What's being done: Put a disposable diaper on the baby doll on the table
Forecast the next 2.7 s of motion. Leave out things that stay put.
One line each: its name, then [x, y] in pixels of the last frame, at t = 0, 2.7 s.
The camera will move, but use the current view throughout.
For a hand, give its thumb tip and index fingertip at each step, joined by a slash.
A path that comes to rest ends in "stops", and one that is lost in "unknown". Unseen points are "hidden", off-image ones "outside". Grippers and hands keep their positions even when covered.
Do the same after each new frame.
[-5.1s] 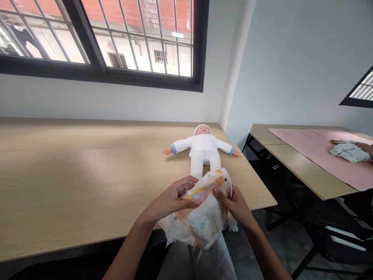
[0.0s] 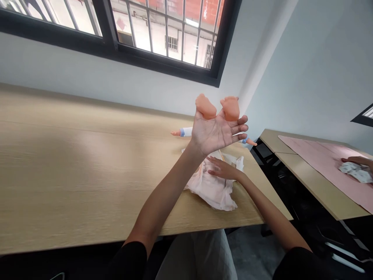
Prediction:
baby doll in white outfit: [214, 124] [229, 150]
white disposable diaper: [214, 180] [212, 166]
left hand: [213, 102]/[236, 102] [229, 173]/[240, 180]
right hand: [206, 172]/[204, 158] [222, 163]/[219, 158]

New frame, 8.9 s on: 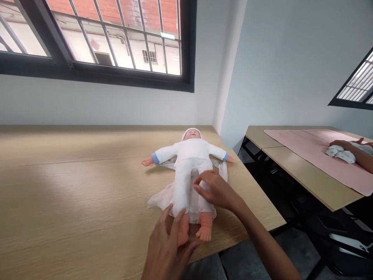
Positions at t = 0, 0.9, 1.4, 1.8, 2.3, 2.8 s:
white disposable diaper: [192, 189] [192, 192] [192, 193] [190, 190] [193, 180] [194, 164]
right hand: [196, 186]/[197, 187] [208, 205]/[202, 204] [211, 210]/[198, 199] [211, 207]/[197, 205] [212, 193]/[205, 188] [205, 151]/[205, 149]

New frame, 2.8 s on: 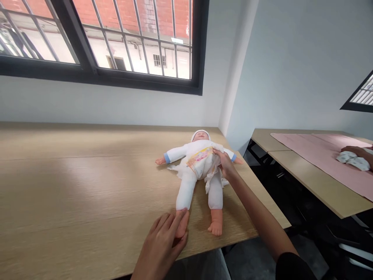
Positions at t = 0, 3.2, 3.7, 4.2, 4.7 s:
right hand: [212, 151]/[212, 149] [217, 153]/[217, 153] [218, 153]/[218, 152] [218, 156]/[219, 153] [217, 156]/[219, 156]

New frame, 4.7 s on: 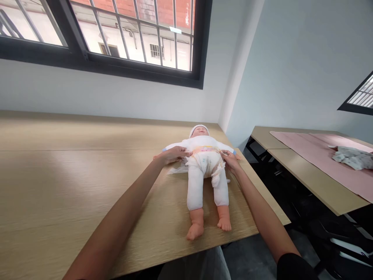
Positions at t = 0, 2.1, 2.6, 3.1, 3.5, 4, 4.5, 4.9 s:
right hand: [219, 152]/[220, 152] [226, 146]/[216, 143] [225, 147]/[216, 144] [225, 144]/[218, 145] [228, 184]/[227, 179] [225, 164]/[226, 164] [227, 157]/[227, 155] [226, 166]/[226, 157]

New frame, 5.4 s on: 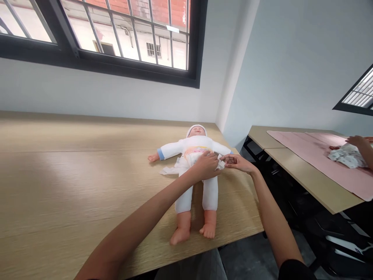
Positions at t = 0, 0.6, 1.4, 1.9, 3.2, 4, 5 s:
left hand: [219, 169]/[215, 169] [220, 169]/[214, 170] [221, 171]/[223, 165] [219, 173]/[221, 164] [222, 174]/[217, 165] [223, 171]/[221, 158] [221, 168]/[220, 172]
right hand: [225, 166]/[220, 161] [224, 165]/[222, 165] [227, 162]/[224, 160] [227, 161]/[225, 161] [226, 150]/[228, 150] [224, 152]/[225, 152] [223, 152]/[224, 150]

